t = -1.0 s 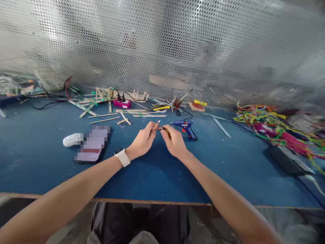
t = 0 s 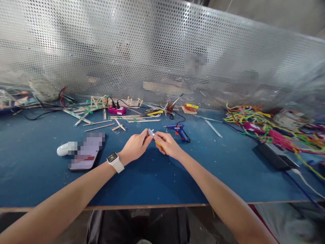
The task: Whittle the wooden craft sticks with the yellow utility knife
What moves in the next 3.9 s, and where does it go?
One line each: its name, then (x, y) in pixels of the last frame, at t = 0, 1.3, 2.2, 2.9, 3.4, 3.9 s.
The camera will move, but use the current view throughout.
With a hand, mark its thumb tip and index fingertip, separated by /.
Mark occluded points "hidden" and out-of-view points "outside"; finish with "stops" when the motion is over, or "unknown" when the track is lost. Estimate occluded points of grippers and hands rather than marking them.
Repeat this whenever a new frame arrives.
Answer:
left hand: (151, 136)/(147, 140) (151, 133)/(146, 142) (149, 131)/(146, 141) (151, 132)/(143, 141) (153, 131)/(144, 142) (154, 129)/(142, 143)

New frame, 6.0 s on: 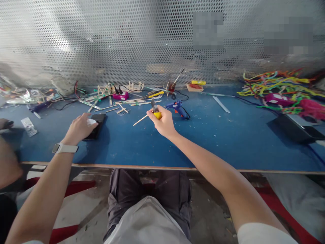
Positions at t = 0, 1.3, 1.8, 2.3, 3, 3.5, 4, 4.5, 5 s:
white computer mouse: (91, 123) hidden hidden (83, 124) stops
wooden craft stick: (110, 111) (110, 111) (110, 111) (110, 111) hidden hidden hidden (126, 117) (126, 117)
wooden craft stick: (105, 108) (105, 108) (105, 108) (105, 108) hidden hidden hidden (118, 118) (118, 118)

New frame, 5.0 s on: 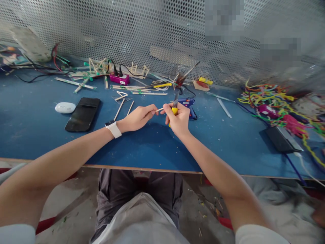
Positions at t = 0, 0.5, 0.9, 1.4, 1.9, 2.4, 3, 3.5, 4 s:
yellow utility knife: (175, 109) (177, 113) (185, 107) (219, 109) (198, 95) (162, 112) (164, 124) stops
wooden craft stick: (157, 111) (158, 111) (154, 105) (154, 107) (153, 104) (155, 106) (157, 110) stops
left hand: (155, 111)/(155, 116) (156, 113)/(159, 115) (150, 108)/(153, 106) (148, 109)/(151, 106) (149, 107)/(151, 107) (157, 110)/(153, 114) (161, 114)/(152, 119) (162, 112)/(154, 118) (164, 110)/(155, 118)
right hand: (162, 102)/(164, 109) (174, 98)/(167, 106) (197, 88)/(172, 99) (224, 83)/(223, 87) (226, 76)/(198, 86) (159, 110)/(161, 116) (156, 111)/(157, 122) (158, 108)/(156, 119) (158, 107)/(157, 119)

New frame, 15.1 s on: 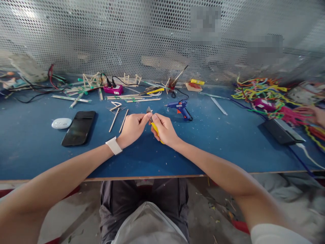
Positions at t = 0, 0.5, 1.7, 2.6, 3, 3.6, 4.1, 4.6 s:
yellow utility knife: (155, 127) (155, 127) (156, 126) (157, 122) (158, 121) (159, 126) stops
left hand: (154, 111)/(147, 126) (153, 110)/(147, 126) (156, 113)/(148, 129) (152, 117)/(146, 122) (155, 119)/(147, 123) (157, 118)/(150, 124) stops
right hand: (151, 112)/(151, 125) (152, 112)/(151, 125) (155, 111)/(154, 124) (147, 122)/(154, 124) (146, 122)/(155, 126) (150, 115)/(154, 126) stops

